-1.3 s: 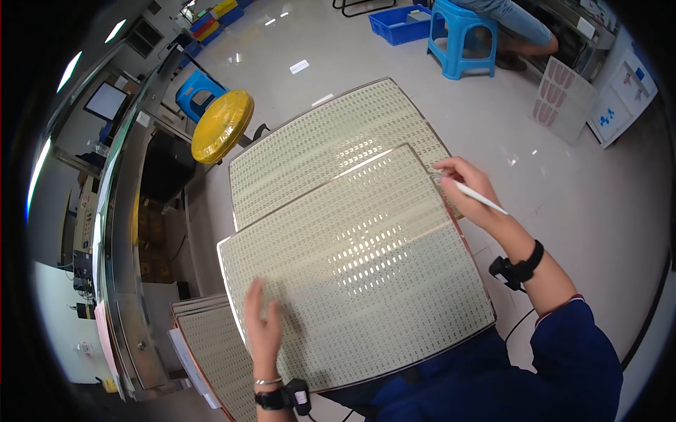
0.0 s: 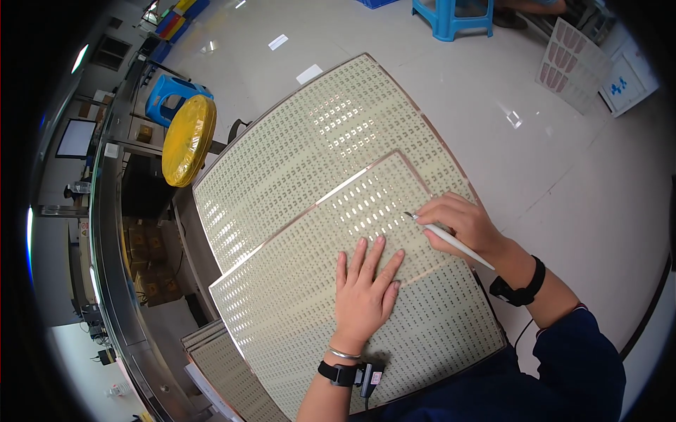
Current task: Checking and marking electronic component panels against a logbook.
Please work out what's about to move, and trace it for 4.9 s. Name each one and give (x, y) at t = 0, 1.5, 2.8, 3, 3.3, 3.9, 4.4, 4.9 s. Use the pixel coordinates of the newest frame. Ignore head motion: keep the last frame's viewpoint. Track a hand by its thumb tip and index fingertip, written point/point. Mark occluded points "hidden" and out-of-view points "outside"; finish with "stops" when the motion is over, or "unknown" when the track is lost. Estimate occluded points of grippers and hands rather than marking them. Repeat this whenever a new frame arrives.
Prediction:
pale green copper-edged circuit panel: (354, 285) (338, 318) (324, 352) (318, 353) (302, 361) (290, 373) (281, 366) (249, 389)
white pen-shaped tool: (452, 242) (499, 266) hidden hidden hidden (346, 421) (292, 377) (404, 226)
right hand: (431, 232)/(427, 222) (481, 238)/(475, 224) (527, 113)/(478, 110) (531, 147)/(488, 126) (548, 212)/(499, 178) (290, 407)/(268, 349) (283, 387)/(272, 364) (365, 227)/(355, 198)

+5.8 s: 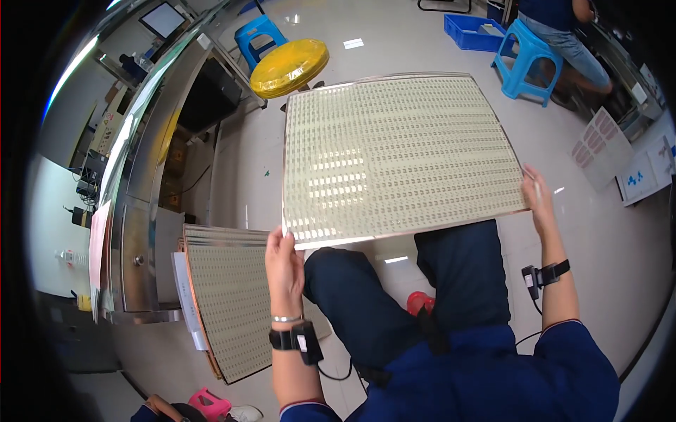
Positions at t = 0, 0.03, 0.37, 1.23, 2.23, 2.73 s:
pale green copper-edged circuit panel: (396, 156) (401, 160) (423, 201) (443, 183) (428, 179) (313, 311)
white pen-shaped tool: (538, 191) (545, 192) (568, 202) (560, 208) (573, 200) (586, 185)
left hand: (287, 233)/(288, 222) (289, 241)/(290, 229) (277, 285)/(280, 270) (275, 296)/(276, 282) (277, 302)/(285, 290) (234, 253)/(242, 231)
right hand: (526, 181)/(526, 166) (532, 180)/(531, 166) (543, 183)/(531, 173) (538, 183)/(521, 166) (557, 171)/(547, 169) (570, 158)/(559, 154)

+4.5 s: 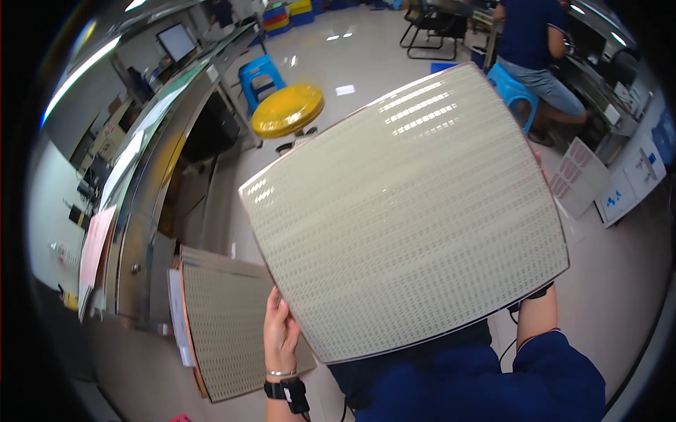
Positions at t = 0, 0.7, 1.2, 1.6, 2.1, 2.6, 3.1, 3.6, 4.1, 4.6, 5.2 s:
pale green copper-edged circuit panel: (410, 216) (415, 219) (407, 232) (334, 263) (243, 327) stops
pale green copper-edged circuit panel: hidden hidden (447, 136) (447, 136) (447, 136) (447, 136) (397, 188) (387, 191) (399, 211) (377, 187) (411, 219)
white pen-shaped tool: hidden (545, 197) (532, 183) (412, 174) (293, 299) (492, 183) (503, 219) (523, 213) (547, 222) (527, 236) (555, 229)
left hand: (284, 300)/(283, 284) (278, 312)/(276, 300) (276, 322)/(275, 311) (288, 330)/(276, 327) (303, 371)/(304, 363) (281, 318)/(282, 309) (299, 243)/(296, 237) (290, 256)/(286, 240) (288, 301)/(283, 281) (317, 285)/(316, 259) (322, 288)/(329, 280)
right hand: (542, 183)/(525, 158) (519, 157)/(501, 144) (524, 156)/(485, 147) (373, 194)/(353, 179) (277, 305)/(276, 283) (475, 179)/(473, 164) (497, 208)/(497, 195) (510, 205)/(507, 194) (529, 207)/(520, 197) (503, 212)/(490, 201) (537, 208)/(522, 200)

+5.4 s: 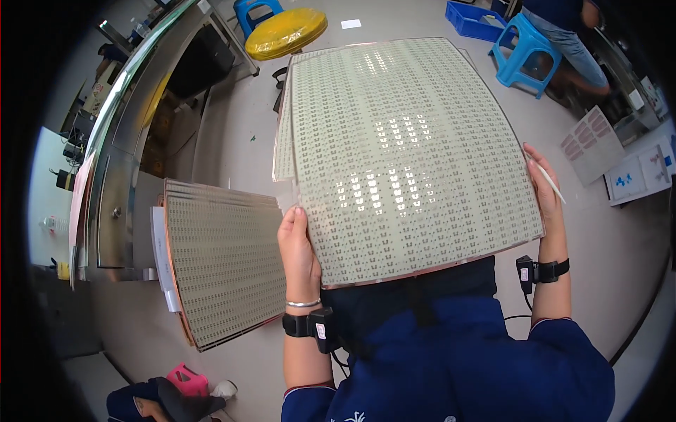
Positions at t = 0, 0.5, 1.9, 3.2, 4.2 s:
pale green copper-edged circuit panel: (410, 160) (417, 172) (431, 160) (482, 145) (489, 137)
white pen-shaped tool: (549, 181) (551, 184) (553, 187) (609, 220) (600, 228)
left hand: (300, 207)/(312, 204) (307, 212)/(317, 207) (290, 211)/(306, 202) (295, 173)/(301, 171) (296, 168)/(305, 165)
right hand: (532, 159)/(524, 146) (534, 163)/(521, 150) (530, 163)/(515, 150) (596, 186)/(585, 166) (590, 193)/(583, 192)

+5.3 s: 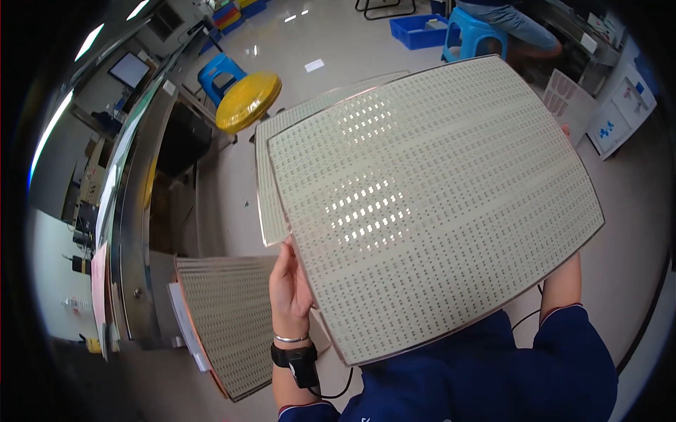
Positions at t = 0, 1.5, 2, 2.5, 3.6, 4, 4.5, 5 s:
pale green copper-edged circuit panel: (433, 206) (432, 199) (374, 186) (307, 197) (236, 292) (245, 325) (214, 326) (214, 326)
pale green copper-edged circuit panel: (272, 179) (272, 179) (272, 179) (272, 179) (272, 179) (272, 179) (272, 179) (333, 171)
white pen-shaped tool: hidden (548, 172) (536, 192) (534, 188) (356, 211) (292, 307) (449, 148) (497, 145)
left hand: (288, 243)/(298, 223) (265, 265)/(267, 255) (250, 280)/(250, 270) (248, 286)/(250, 275) (298, 313)/(287, 311) (320, 350)/(317, 345) (271, 286)/(275, 276) (279, 252)/(287, 246)
right hand: (561, 145)/(548, 140) (519, 150)/(501, 152) (498, 173)/(484, 171) (498, 172)/(485, 170) (314, 228)/(311, 227) (276, 319)/(276, 309) (428, 140)/(422, 126) (482, 146)/(480, 132)

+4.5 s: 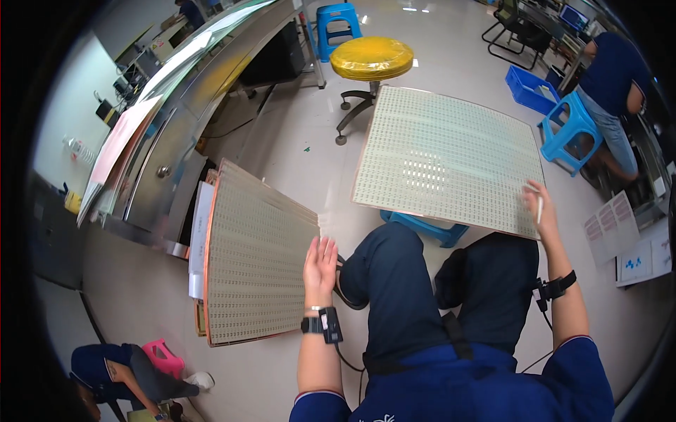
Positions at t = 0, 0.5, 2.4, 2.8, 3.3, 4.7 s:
pale green copper-edged circuit panel: (452, 160) (464, 181) (485, 169) (516, 234) (493, 219) (485, 218)
white pen-shaped tool: (540, 210) (564, 227) (594, 236) hidden hidden (582, 255)
left hand: (310, 246)/(317, 237) (348, 218)/(356, 215) (274, 211)/(276, 199) (334, 203)/(332, 174) (364, 224)/(364, 204) (309, 220)/(308, 210)
right hand: (528, 194)/(528, 180) (555, 221)/(557, 209) (584, 210)/(576, 204) (613, 197)/(610, 182) (597, 242)/(591, 226) (570, 238)/(554, 220)

